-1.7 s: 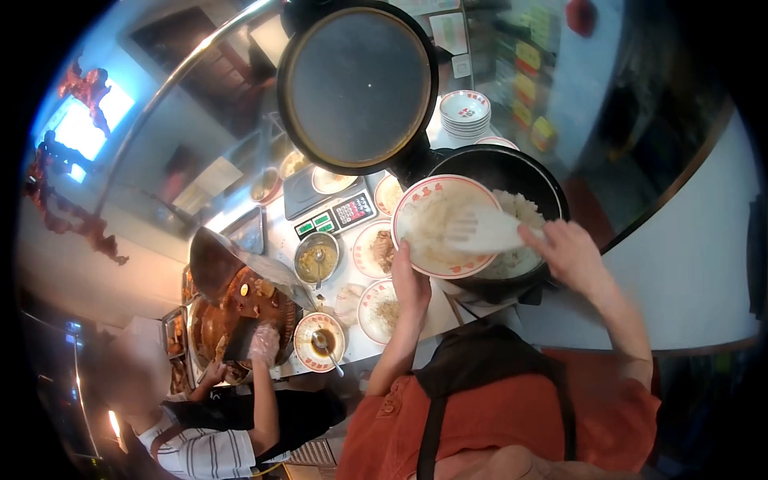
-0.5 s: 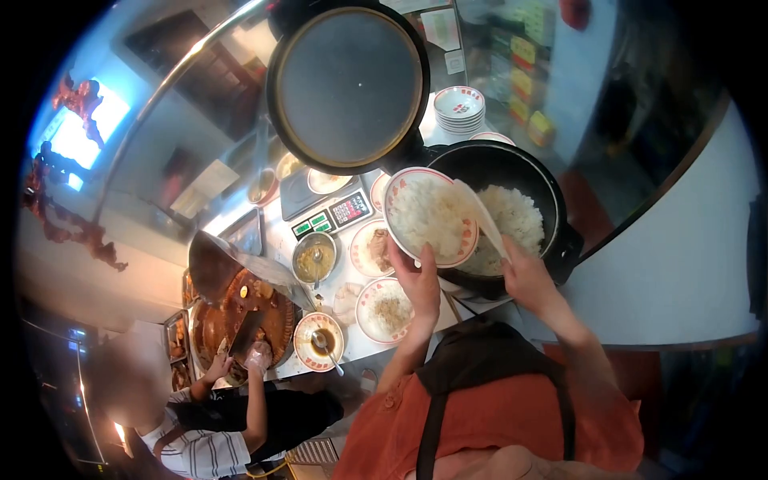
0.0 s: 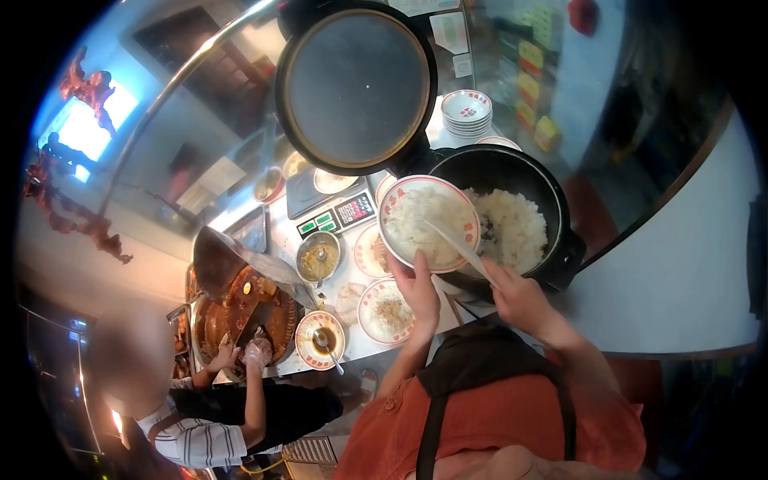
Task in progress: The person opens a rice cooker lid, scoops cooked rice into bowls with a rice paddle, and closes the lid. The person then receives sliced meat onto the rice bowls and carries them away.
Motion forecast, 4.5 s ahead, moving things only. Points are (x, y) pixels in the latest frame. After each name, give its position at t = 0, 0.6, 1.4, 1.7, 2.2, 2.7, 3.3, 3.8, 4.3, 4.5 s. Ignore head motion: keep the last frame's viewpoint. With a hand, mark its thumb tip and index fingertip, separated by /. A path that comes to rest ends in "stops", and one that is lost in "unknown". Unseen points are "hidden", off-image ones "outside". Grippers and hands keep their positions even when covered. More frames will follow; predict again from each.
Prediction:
white slotted rice paddle: (460, 247) (462, 231) (468, 245) (490, 105) (480, 124) (481, 141) (531, 70) (414, 299) (406, 277) (390, 273)
red-patterned white bowl: (430, 224) (435, 229) (424, 253) (414, 275) (381, 337) (394, 378) (405, 377) (405, 386) (401, 384) (406, 373)
bowl of rice with garnish: (388, 311) (388, 311) (388, 311) (388, 311) (388, 311) (388, 311) (388, 311) (388, 311) (380, 313) (368, 309)
left hand: (419, 255)/(395, 239) (421, 260)/(403, 243) (389, 273)/(396, 260) (372, 303)/(380, 285) (361, 379)/(363, 364) (393, 419)/(392, 406) (397, 405)/(402, 395) (396, 405)/(397, 395) (395, 405)/(393, 396) (400, 396)/(397, 387)
right hand: (500, 285)/(491, 257) (507, 276)/(491, 251) (536, 243)/(502, 235) (531, 136)/(519, 121) (503, 135)/(498, 129) (501, 143)/(500, 142) (522, 99)/(522, 104) (425, 321)/(430, 325) (411, 311)/(412, 315) (399, 304)/(399, 309)

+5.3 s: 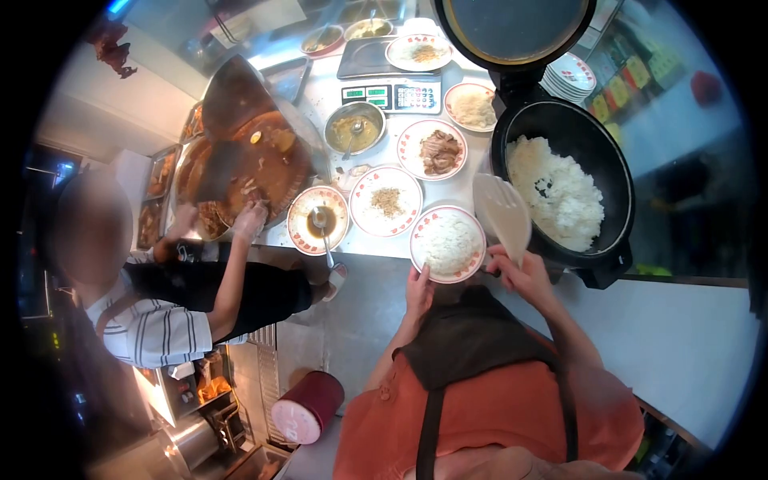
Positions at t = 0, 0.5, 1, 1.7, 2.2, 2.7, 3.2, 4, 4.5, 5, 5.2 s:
white slotted rice paddle: (506, 217) (474, 255) (477, 229) (567, 225) (657, 161) (644, 163) (612, 144) (597, 104) (688, 115) (575, 150) (559, 154)
red-patterned white bowl: (589, 121) (589, 121) (589, 121) (589, 121) (589, 121) (589, 121) (584, 125) (601, 123) (637, 127) (458, 174) (473, 171)
left hand: (424, 266)/(422, 255) (389, 243)/(389, 238) (385, 227)/(387, 223) (430, 263)/(432, 256) (384, 294)/(380, 297) (440, 225)/(423, 219) (470, 209)/(460, 200) (468, 213)/(457, 203) (570, 149)/(565, 124) (437, 198)/(449, 183) (449, 190)/(456, 174)
right hand: (498, 259)/(491, 252) (479, 285)/(478, 288) (470, 265)/(466, 271) (559, 256)/(553, 243) (660, 198)/(662, 186) (644, 165)/(642, 166) (593, 151)/(599, 156) (609, 129)/(612, 127) (668, 149)/(663, 151) (595, 172)/(596, 168) (584, 167)/(583, 161)

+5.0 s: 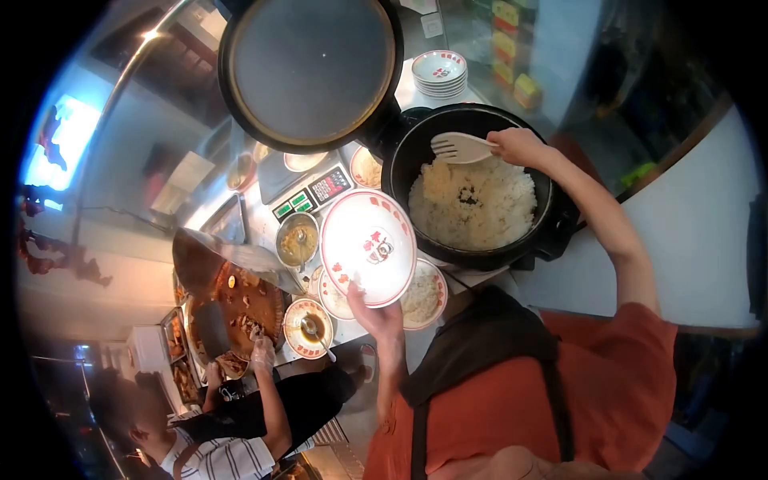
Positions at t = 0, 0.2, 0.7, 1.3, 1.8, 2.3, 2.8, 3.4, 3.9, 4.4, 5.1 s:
white slotted rice paddle: (463, 148) (457, 159) (456, 212) (496, 171) (444, 130) (469, 207) (476, 200) (468, 197) (445, 168) (425, 223) (431, 236)
red-patterned white bowl: (368, 247) (383, 234) (391, 226) (360, 226) (430, 207) (406, 209) (385, 238) (369, 241) (401, 221) (402, 220) (394, 224)
left hand: (355, 281)/(363, 261) (365, 267)/(370, 246) (370, 260)/(377, 240) (339, 262)/(345, 245) (372, 230)/(393, 211) (356, 236)/(372, 219) (339, 271)/(352, 251) (335, 276)/(341, 258) (352, 253)/(369, 233) (352, 252)/(369, 230) (342, 257)/(360, 232)
right hand: (493, 153)/(493, 147) (485, 153)/(483, 148) (476, 207)/(476, 204) (514, 165)/(523, 168) (497, 131)/(488, 123) (533, 185)/(508, 181) (505, 184)/(501, 182) (508, 187)/(504, 192) (500, 174)/(478, 161) (495, 211)/(466, 202) (509, 214)/(475, 207)

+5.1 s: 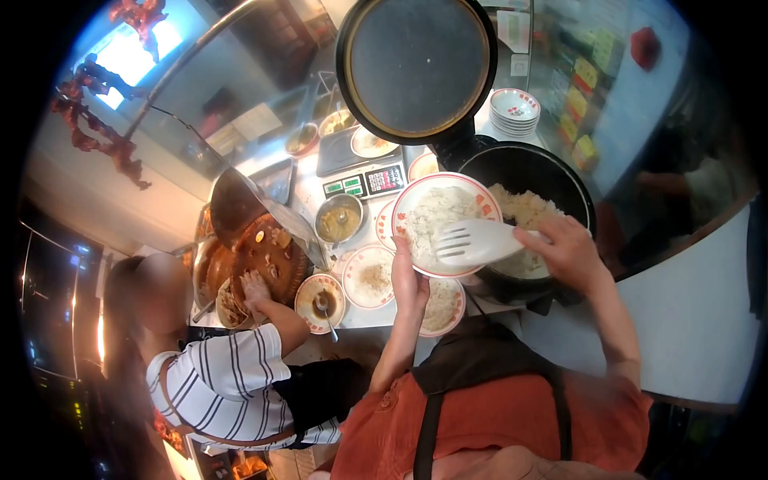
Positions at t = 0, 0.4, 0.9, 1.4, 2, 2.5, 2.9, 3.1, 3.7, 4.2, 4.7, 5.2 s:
white slotted rice paddle: (480, 242) (503, 251) (523, 237) (529, 226) (517, 237) (529, 211) (539, 209) (535, 220) (527, 113) (543, 156) (537, 167) (528, 105)
red-patterned white bowl: (446, 226) (448, 213) (458, 211) (463, 213) (456, 209) (463, 209) (461, 206) (451, 199) (432, 229) (403, 265) (414, 260) (419, 253)
red-patterned white bowl: hidden hidden hidden hidden hidden hidden hidden hidden (529, 156) (529, 156) (524, 162) (522, 108)
left hand: (394, 238)/(414, 223) (415, 232)/(420, 219) (435, 233)/(428, 215) (440, 233)/(435, 219) (413, 224)/(430, 213) (423, 228)/(436, 217) (423, 228)/(435, 216) (417, 228)/(425, 215) (400, 258)/(402, 246) (386, 291)/(388, 275) (389, 289)/(389, 277) (394, 285)/(394, 270)
right hand: (549, 244)/(525, 228) (542, 288)/(530, 266) (532, 289)/(535, 263) (535, 281)/(539, 256) (558, 280)/(544, 253) (543, 263)/(544, 236) (553, 262)/(555, 237) (546, 283)/(541, 262) (526, 120)/(525, 123) (545, 163)/(542, 171) (541, 180)/(540, 184) (542, 120)/(538, 125)

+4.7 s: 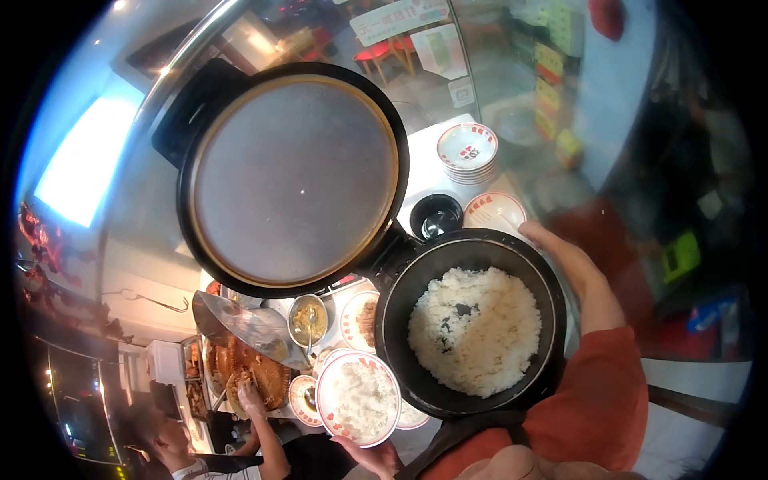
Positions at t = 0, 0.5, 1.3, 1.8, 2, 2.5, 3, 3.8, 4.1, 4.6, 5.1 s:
white slotted rice paddle: (510, 221) (485, 153) (441, 184) stops
rice cooker lid: (293, 180) (293, 180) (293, 180) (306, 205) (315, 268) (440, 348) (450, 338) stops
red-patterned white bowl: (359, 398) (360, 396) (355, 414) (341, 408) (328, 394) (319, 347) (313, 305) (269, 358) (269, 386) (276, 406) (284, 413)
red-patterned white bowl: (494, 216) (477, 157) (447, 169) stops
left hand: (332, 439)/(340, 413) (334, 439)/(341, 412) (330, 450)/(338, 425) (317, 435)/(325, 415) (305, 417)/(313, 397) (293, 371)/(304, 353) (287, 331)/(299, 313) (251, 392)/(258, 368) (253, 421)/(258, 395) (261, 439)/(265, 413) (269, 440)/(274, 412)
right hand: (518, 232)/(518, 235) (506, 164)/(503, 171) (279, 167)/(275, 163) (177, 267)/(189, 233) (228, 337)/(213, 326) (447, 449)/(453, 425) (449, 431)/(455, 413) (407, 434)/(397, 431) (401, 434)/(386, 429) (392, 378)/(383, 348) (372, 374)/(366, 356)

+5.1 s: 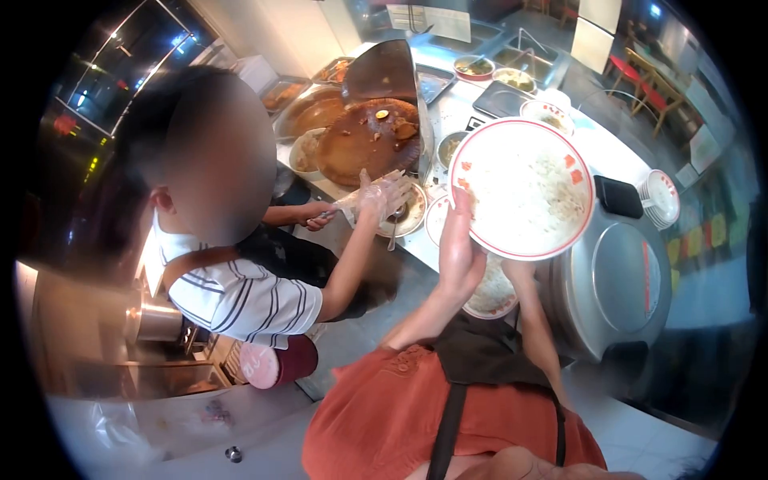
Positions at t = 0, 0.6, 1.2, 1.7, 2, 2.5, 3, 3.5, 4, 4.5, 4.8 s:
red-patterned white bowl: (521, 188) (556, 204) (629, 268) (632, 273) (631, 268) (628, 288) (619, 279) (520, 193) (493, 207) (488, 173) (512, 186)
bowl of rice with meat: (536, 202) (536, 202) (536, 202) (536, 202) (536, 202) (536, 202) (536, 202) (534, 217) (533, 228) (537, 229) (522, 274)
left hand: (455, 194)/(480, 177) (493, 199)/(509, 185) (582, 239)/(597, 237) (590, 243)/(604, 242) (585, 238)/(600, 238) (585, 260)/(600, 253) (576, 256)/(589, 245) (452, 195)/(473, 178) (451, 212)/(459, 201) (458, 172)/(461, 168) (490, 172)/(493, 175)
right hand: (503, 244)/(512, 226) (509, 268)/(515, 251) (588, 329)/(600, 320) (578, 329)/(584, 316) (576, 325)/(579, 315) (576, 331)/(581, 318) (573, 331)/(578, 317) (513, 317)/(510, 307) (527, 249)/(530, 240) (534, 262)/(535, 251) (523, 313)/(524, 295)

